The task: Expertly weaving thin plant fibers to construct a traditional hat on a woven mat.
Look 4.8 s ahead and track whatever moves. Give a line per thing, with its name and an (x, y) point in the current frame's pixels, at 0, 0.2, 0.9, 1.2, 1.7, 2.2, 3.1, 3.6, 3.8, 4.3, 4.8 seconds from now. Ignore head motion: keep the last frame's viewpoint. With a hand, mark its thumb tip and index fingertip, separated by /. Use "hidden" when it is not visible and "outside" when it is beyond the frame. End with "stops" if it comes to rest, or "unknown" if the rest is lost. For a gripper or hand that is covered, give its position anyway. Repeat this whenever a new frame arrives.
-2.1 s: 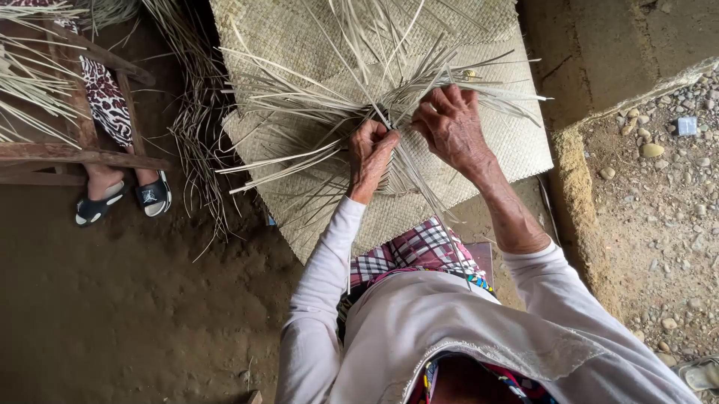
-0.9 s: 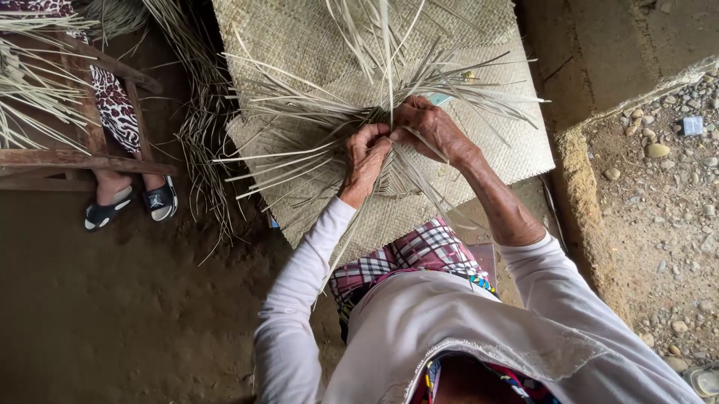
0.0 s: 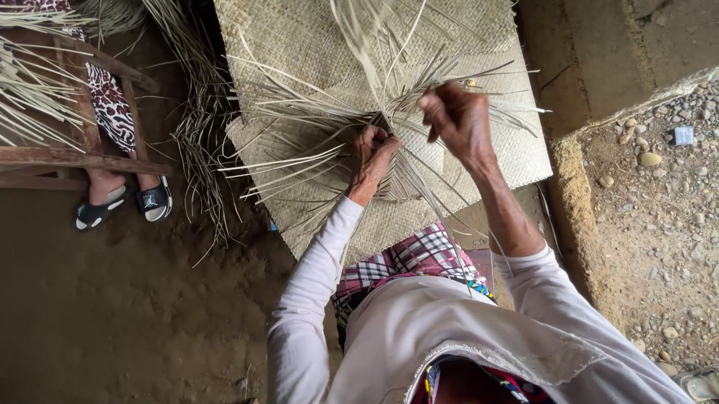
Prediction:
partly woven straw hat: (402, 151) (403, 153) (398, 149) (400, 150) (402, 148) (410, 143) (421, 145) (425, 137) (417, 138) (412, 145) (410, 145)
left hand: (397, 137)/(389, 136) (397, 137)/(391, 136) (390, 134)/(387, 133) (385, 140)/(391, 135) (382, 147)/(394, 130) (399, 159)/(374, 114) (438, 190)/(403, 153) (434, 172)/(399, 136) (432, 163)/(379, 123) (424, 176)/(387, 135) (413, 182)/(387, 139)
right hand: (421, 98)/(424, 105) (401, 124)/(411, 126) (408, 123)/(404, 119) (387, 129)/(391, 123) (434, 163)/(421, 159) (527, 201)/(437, 220) (373, 139)/(406, 135) (399, 14)/outside (483, 12)/(483, 17) (454, 114)/(457, 87) (450, 110)/(464, 101)

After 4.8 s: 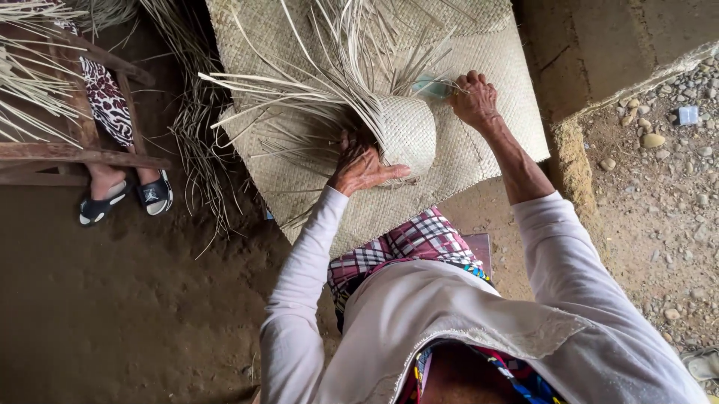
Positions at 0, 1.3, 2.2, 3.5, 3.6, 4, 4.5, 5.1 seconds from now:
small glass bottle with yellow cap: (437, 86) (467, 83) (415, 123) (395, 81) (390, 74) (412, 98) (445, 128) (437, 142)
left hand: (407, 172)/(379, 129) (415, 152)/(373, 121) (422, 163)/(378, 134) (430, 169)/(391, 141) (425, 168)/(388, 144) (427, 168)/(393, 144) (431, 165)/(392, 142) (433, 165)/(397, 143)
right hand: (444, 96)/(457, 87) (496, 60)/(484, 61) (427, 113)/(406, 107) (406, 50)/(398, 77) (405, 44)/(391, 70) (407, 85)/(410, 97) (449, 113)/(436, 120) (439, 140)/(428, 134)

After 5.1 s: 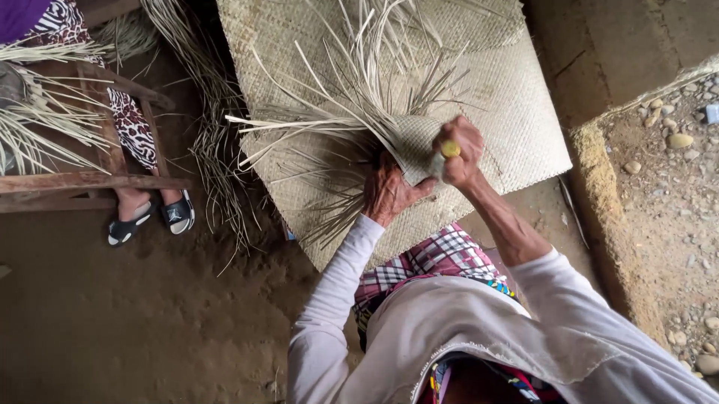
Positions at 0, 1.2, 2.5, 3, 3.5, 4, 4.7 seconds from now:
partly woven straw hat: (411, 146) (405, 132) (397, 138) (398, 135) (407, 136) stops
small glass bottle with yellow cap: (442, 158) (430, 140) (390, 85) (424, 142) (437, 171) (428, 171) (432, 175)
left hand: (441, 177)/(404, 157) (431, 160)/(396, 145) (422, 168)/(392, 148) (431, 160)/(396, 146) (429, 175)/(392, 148) (424, 177)/(392, 151) (424, 180)/(389, 148)
right hand: (445, 153)/(435, 148) (433, 125)/(425, 126) (389, 61)/(395, 80) (434, 130)/(419, 127) (442, 168)/(429, 158) (428, 164)/(418, 152) (440, 183)/(428, 165)

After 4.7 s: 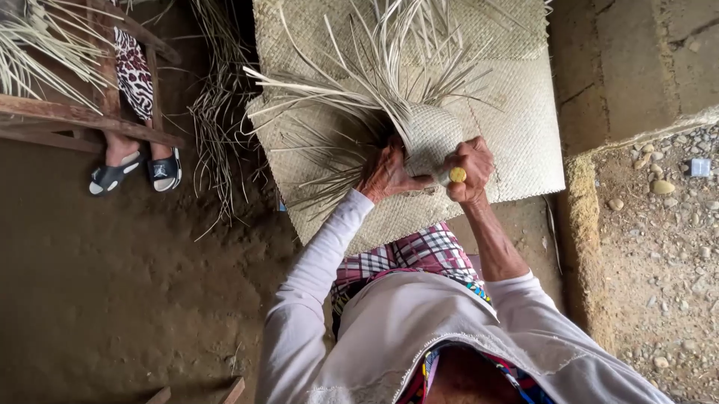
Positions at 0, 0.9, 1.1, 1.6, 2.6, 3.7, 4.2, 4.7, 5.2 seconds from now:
small glass bottle with yellow cap: (448, 176) (423, 138) (442, 183) (440, 180) (436, 187) (443, 188) (440, 150) (425, 127) (426, 85)
left hand: (438, 181)/(409, 143) (436, 176)/(413, 140) (436, 179)/(407, 142) (438, 170)/(412, 138) (437, 179)/(410, 147) (435, 184)/(410, 149) (436, 189)/(417, 128) (437, 185)/(419, 127) (435, 182)/(415, 138)
right hand: (456, 185)/(445, 166) (431, 138)/(423, 132) (447, 193)/(441, 169) (450, 190)/(438, 166) (446, 195)/(436, 173) (453, 167)/(447, 163) (446, 136)/(432, 126) (430, 110)/(428, 96) (437, 50)/(424, 68)

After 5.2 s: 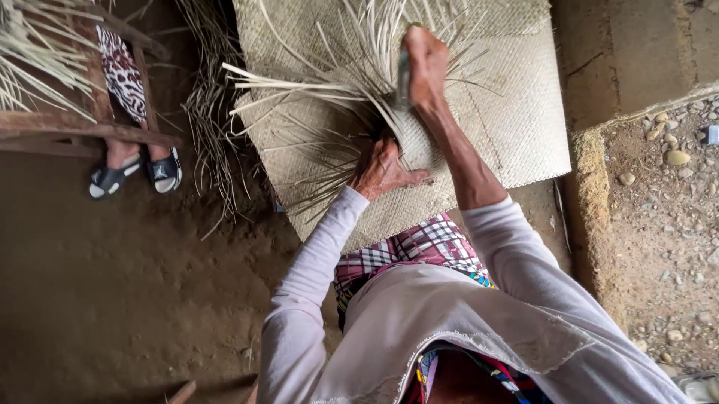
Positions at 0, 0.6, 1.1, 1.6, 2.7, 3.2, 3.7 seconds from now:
partly woven straw hat: (412, 137) (412, 134) (413, 127) (415, 121) (416, 139) (410, 130) (410, 130)
small glass bottle with yellow cap: (404, 76) (400, 57) (430, 130) (415, 159) (461, 65) stops
left hand: (427, 172)/(404, 129) (426, 173)/(406, 139) (430, 173)/(405, 140) (424, 170)/(400, 148) (403, 201)/(377, 150) (296, 231)/(268, 207) (320, 198)/(308, 181)
right hand: (416, 37)/(405, 56) (408, 20)/(403, 49) (425, 117)/(429, 122) (403, 163)/(405, 149) (479, 105)/(486, 93) (456, 130)/(454, 117) (438, 126)/(439, 120)

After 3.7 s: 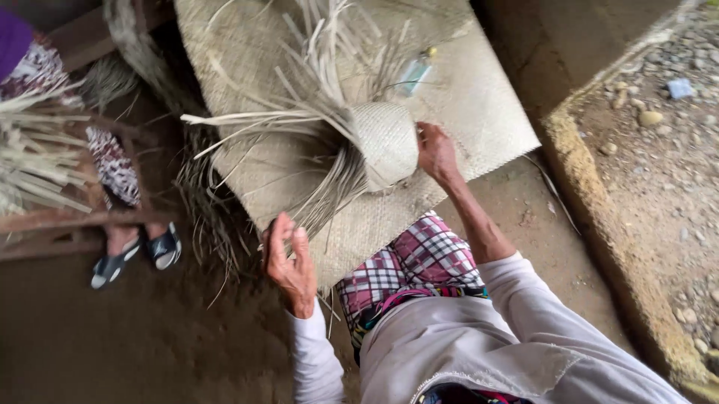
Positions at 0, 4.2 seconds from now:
left hand: (299, 229)/(284, 214) (446, 342)/(459, 333)

